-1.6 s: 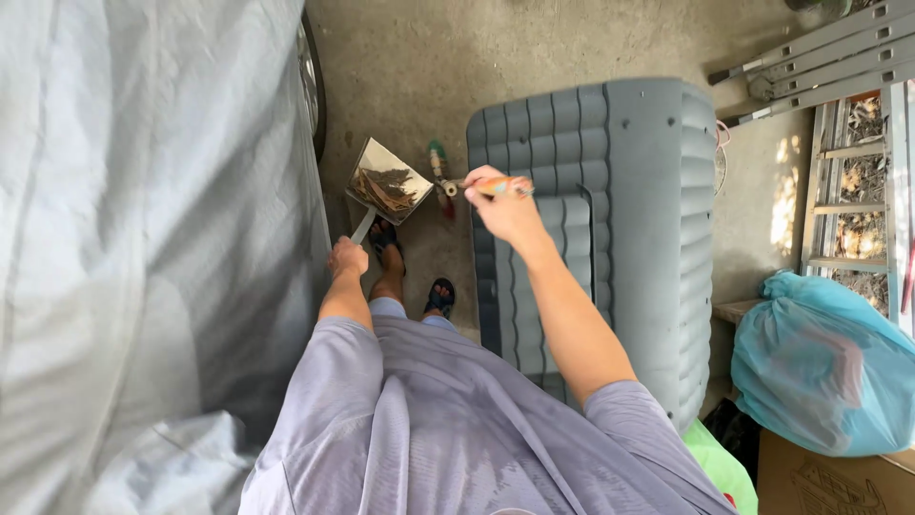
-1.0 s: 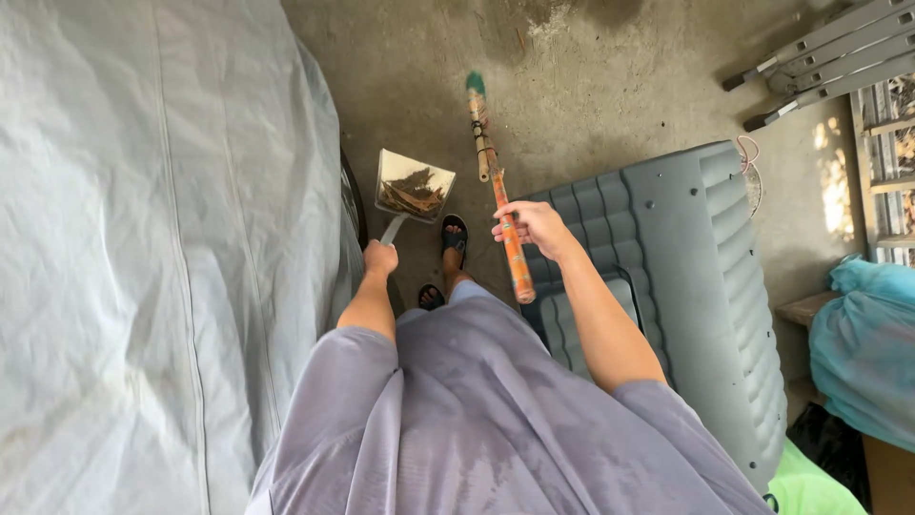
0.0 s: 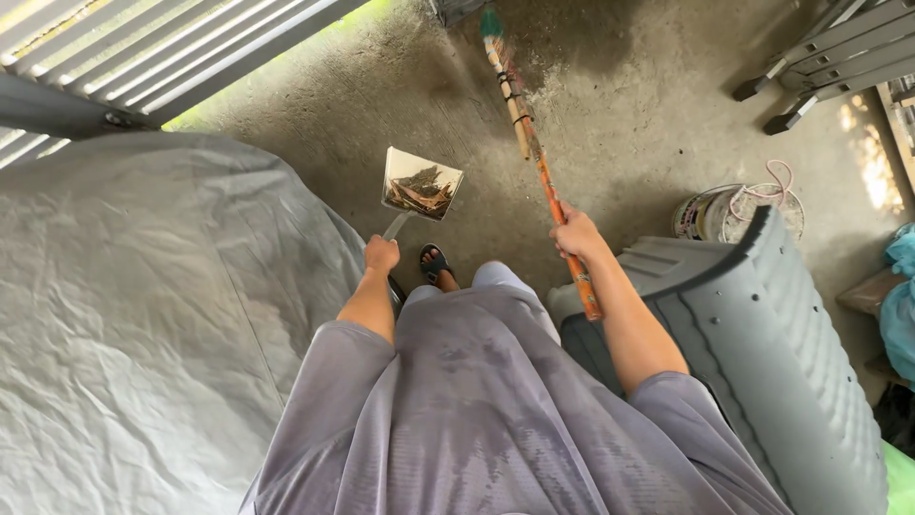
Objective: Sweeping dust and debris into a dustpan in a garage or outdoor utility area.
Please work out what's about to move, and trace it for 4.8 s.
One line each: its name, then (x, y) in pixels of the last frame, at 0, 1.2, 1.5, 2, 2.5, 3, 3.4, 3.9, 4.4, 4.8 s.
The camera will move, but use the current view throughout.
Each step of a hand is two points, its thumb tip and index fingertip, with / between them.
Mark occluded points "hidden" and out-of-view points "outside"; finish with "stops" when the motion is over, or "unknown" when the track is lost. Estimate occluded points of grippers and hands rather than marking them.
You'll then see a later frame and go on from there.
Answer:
broom with orange handle and red-green bristles: (535, 147) (416, 30) (387, 38) (362, 22) (386, 8) (430, 23) (489, 66) (534, 46) (492, 50) (540, 78)
long-handled metal dustpan with debris: (420, 186) (386, 120) (375, 126) (355, 133) (351, 122) (366, 113) (382, 113) (408, 104) (408, 98) (413, 92)
left hand: (393, 237)/(381, 239) (336, 151)/(329, 157) (316, 149)/(308, 152) (286, 148)/(280, 150) (279, 137)/(274, 140) (307, 134)/(298, 135) (341, 132)/(329, 133) (364, 114)/(354, 115) (358, 110)/(350, 93) (524, 129)/(550, 106)
right hand: (552, 232)/(555, 198) (468, 74)/(467, 67) (419, 72)/(420, 74) (406, 43)/(407, 51) (429, 31)/(427, 37) (454, 50)/(450, 51) (513, 104)/(515, 102) (554, 95)/(557, 94) (504, 94)/(509, 96) (519, 126)/(532, 121)

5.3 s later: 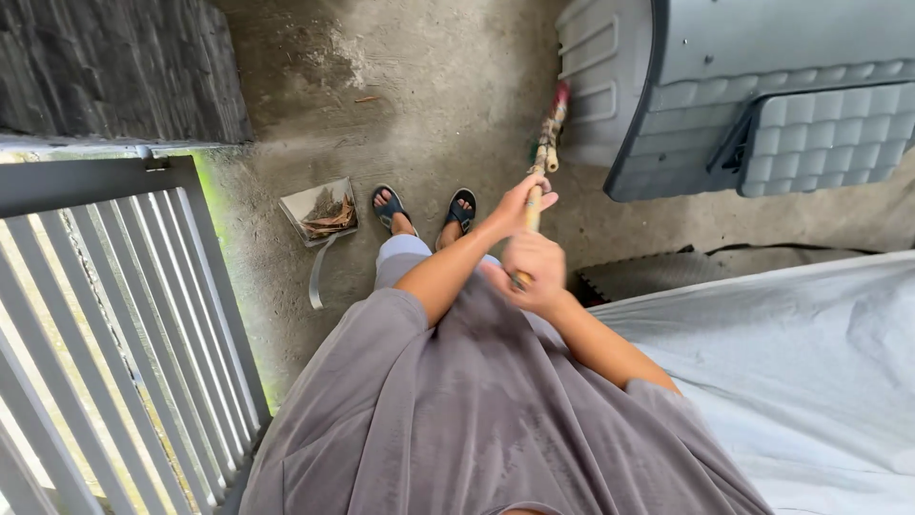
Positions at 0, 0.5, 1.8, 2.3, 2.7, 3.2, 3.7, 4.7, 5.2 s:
broom with orange handle and red-green bristles: (540, 167) (380, 134) (520, 38) (414, 17) outside outside outside outside outside
left hand: (554, 197)/(547, 191) (406, 155)/(398, 155) (525, 90)/(523, 82) (438, 56)/(426, 61) outside outside outside outside outside
right hand: (484, 265)/(515, 273) (341, 229)/(372, 236) (449, 100)/(469, 107) (420, 83)/(453, 78) (536, 3)/(573, 0) outside outside outside outside

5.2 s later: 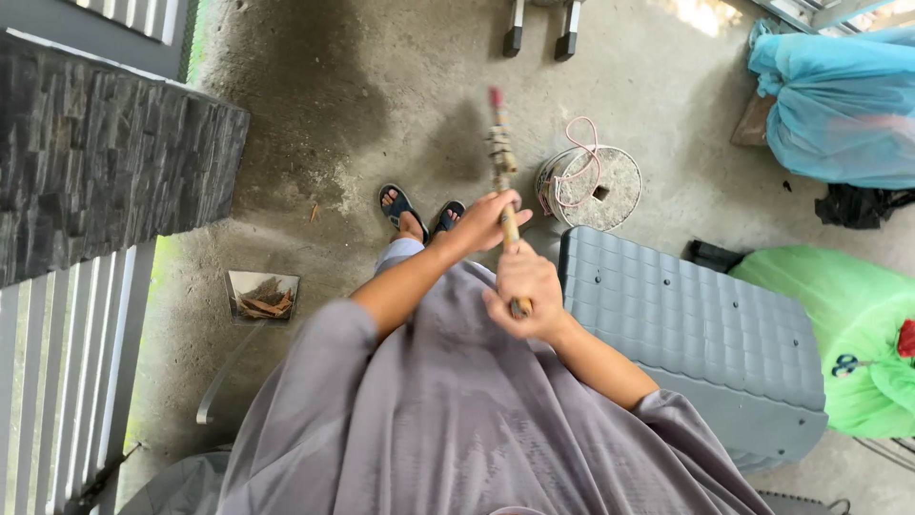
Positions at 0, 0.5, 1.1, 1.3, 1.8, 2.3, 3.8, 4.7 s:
broom with orange handle and red-green bristles: (503, 179) (437, 159) (329, 132) (309, 97) outside outside outside outside
left hand: (529, 215)/(515, 204) (482, 190)/(464, 184) (386, 146)/(374, 150) (395, 127)/(383, 138) (430, 11)/(418, 13) outside outside outside
right hand: (487, 292)/(514, 303) (462, 261)/(493, 267) (332, 192)/(363, 191) (338, 189)/(377, 191) (383, 44)/(404, 38) outside outside outside

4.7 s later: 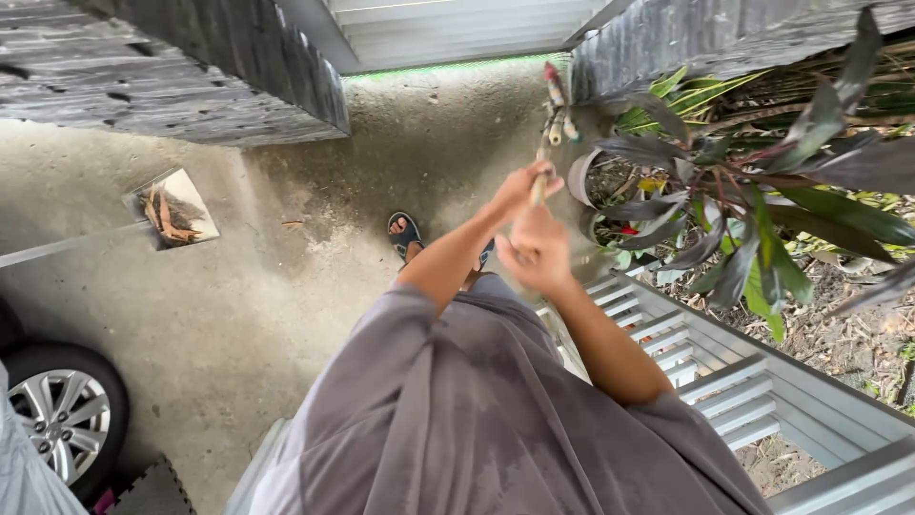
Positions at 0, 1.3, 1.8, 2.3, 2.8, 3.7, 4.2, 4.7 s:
broom with orange handle and red-green bristles: (546, 147) (403, 220) (390, 235) (502, 294) (375, 328) (255, 337) (210, 304) (284, 328)
left hand: (559, 183)/(547, 178) (459, 248)/(448, 240) (425, 260)/(419, 251) (533, 312)/(527, 297) (411, 334)/(407, 321) (341, 343)/(337, 330) (283, 302)/(279, 294) (331, 336)/(343, 323)
right hand: (498, 238)/(525, 250) (398, 367)/(422, 370) (374, 334)/(395, 342) (463, 418)/(481, 440) (362, 439)/(381, 453) (226, 492)/(252, 508) (163, 419)/(183, 426) (209, 418)/(223, 436)

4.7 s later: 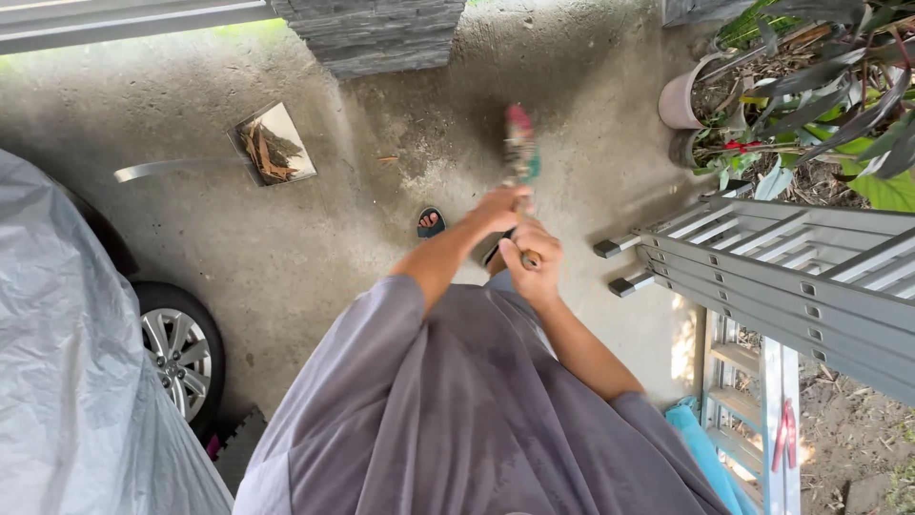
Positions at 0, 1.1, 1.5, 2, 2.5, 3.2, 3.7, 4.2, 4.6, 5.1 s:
broom with orange handle and red-green bristles: (520, 180) (456, 294) (312, 338) (345, 257) (365, 240) (353, 160) (343, 125) (332, 122) (370, 135) (379, 123)
left hand: (527, 213)/(535, 202) (501, 312)/(485, 297) (371, 308)/(358, 302) (412, 244)/(402, 238) (422, 236)/(420, 225) (406, 188)/(410, 179) (396, 161)/(398, 150) (373, 158)/(377, 151) (406, 194)/(408, 187) (383, 204)/(389, 188)
right hand: (501, 241)/(519, 256) (500, 448)/(529, 460) (376, 351)/(396, 355) (374, 339)/(397, 352) (399, 296)/(420, 310) (397, 211)/(403, 224) (389, 161)/(394, 184) (347, 168)/(363, 189) (403, 237)/(403, 261) (336, 237)/(329, 261)

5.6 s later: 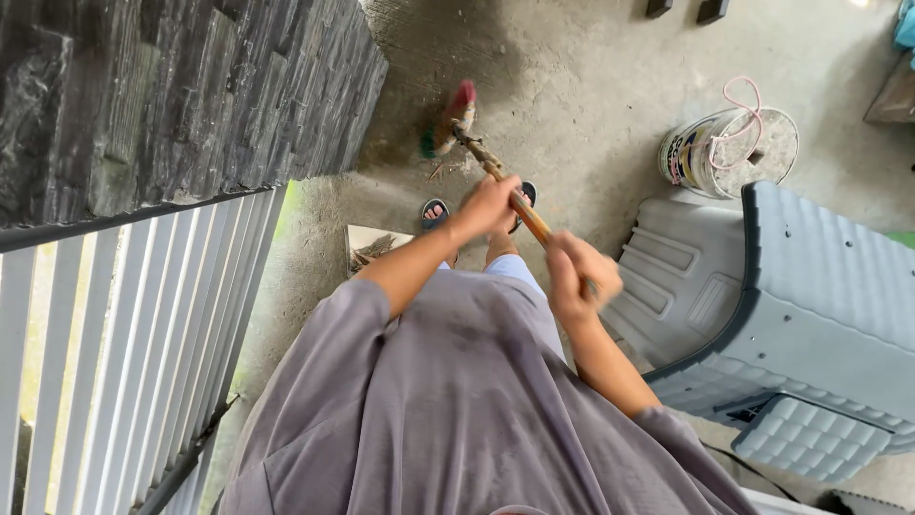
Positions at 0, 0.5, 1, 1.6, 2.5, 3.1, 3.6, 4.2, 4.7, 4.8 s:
broom with orange handle and red-green bristles: (492, 167) (488, 162) (525, 123) (483, 202) (515, 256) (595, 264) (659, 209) (668, 182) (589, 229) (610, 241)
left hand: (527, 203)/(510, 197) (504, 193)/(503, 183) (560, 153)/(544, 144) (521, 240)/(507, 233) (539, 287)/(530, 278) (588, 325)/(603, 307) (637, 306)/(640, 285) (671, 266)/(662, 250) (594, 319)/(586, 294) (575, 317)/(568, 297)
right hand: (558, 248)/(558, 264) (539, 210)/(537, 223) (524, 242)/(536, 238) (504, 354)/(527, 359) (570, 440)/(549, 387) (586, 271)/(582, 276) (633, 240)/(639, 223) (645, 202)/(639, 206) (594, 270)/(590, 256) (612, 279)/(608, 262)

